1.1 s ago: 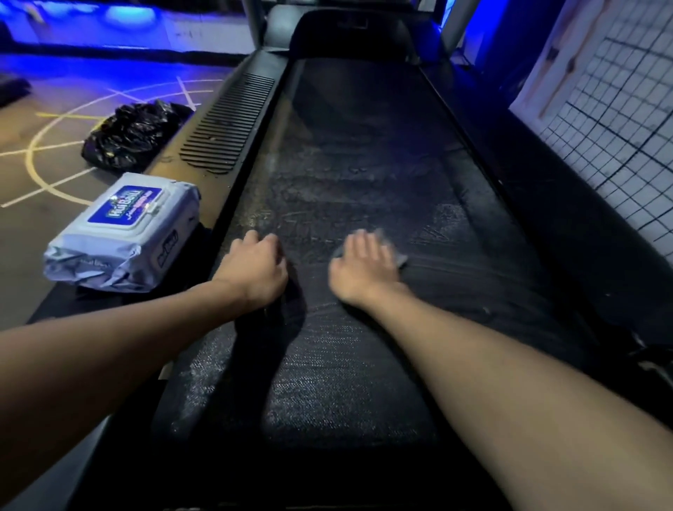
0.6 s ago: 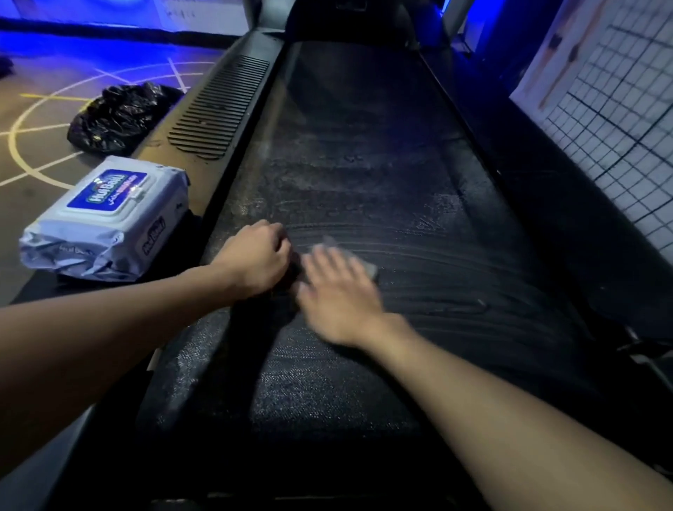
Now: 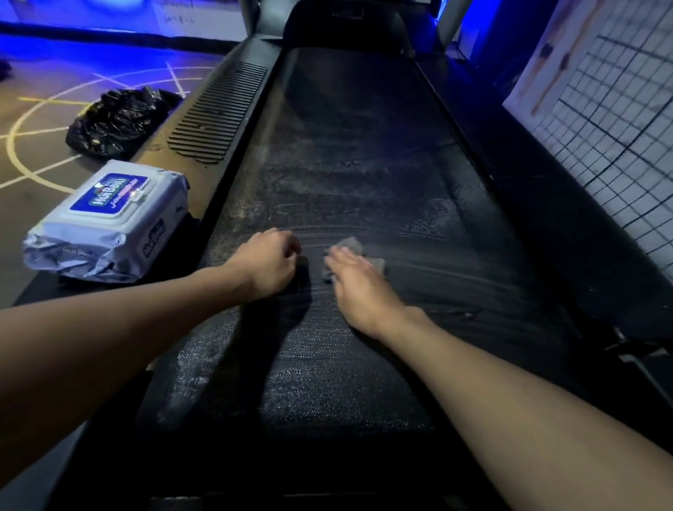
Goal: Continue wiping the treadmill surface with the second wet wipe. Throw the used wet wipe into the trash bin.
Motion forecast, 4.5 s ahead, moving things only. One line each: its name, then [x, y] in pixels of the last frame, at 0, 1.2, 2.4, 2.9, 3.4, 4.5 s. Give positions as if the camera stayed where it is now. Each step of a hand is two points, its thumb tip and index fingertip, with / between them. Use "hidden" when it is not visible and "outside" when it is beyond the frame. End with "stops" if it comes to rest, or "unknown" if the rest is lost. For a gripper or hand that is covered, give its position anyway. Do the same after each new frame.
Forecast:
gray used wet wipe: [354, 260] [60, 287] hidden hidden hidden hidden
left hand: [291, 253]/[297, 256] [12, 328]/outside unknown
right hand: [337, 272]/[326, 257] [49, 293]/[48, 300] unknown

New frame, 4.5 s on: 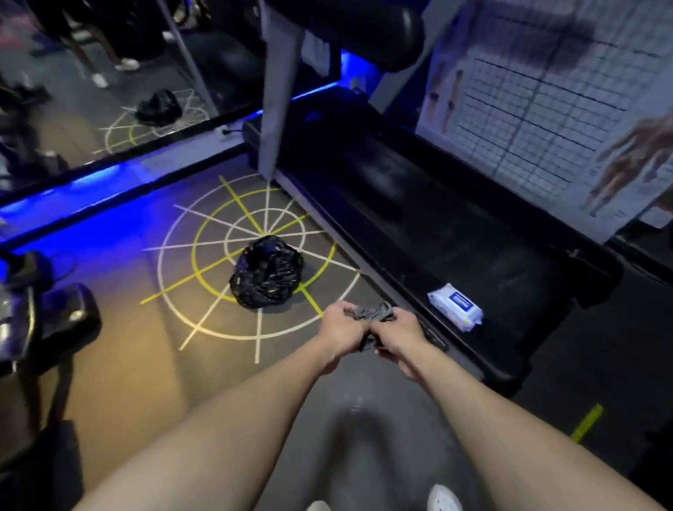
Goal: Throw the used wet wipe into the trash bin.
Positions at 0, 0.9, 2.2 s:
gray used wet wipe: [373, 320] [224, 220] [257, 254]
left hand: [372, 324]/[364, 314] [218, 224]/[216, 219] [249, 259]/[246, 261]
right hand: [366, 326]/[368, 318] [228, 223]/[228, 222] [270, 253]/[276, 256]

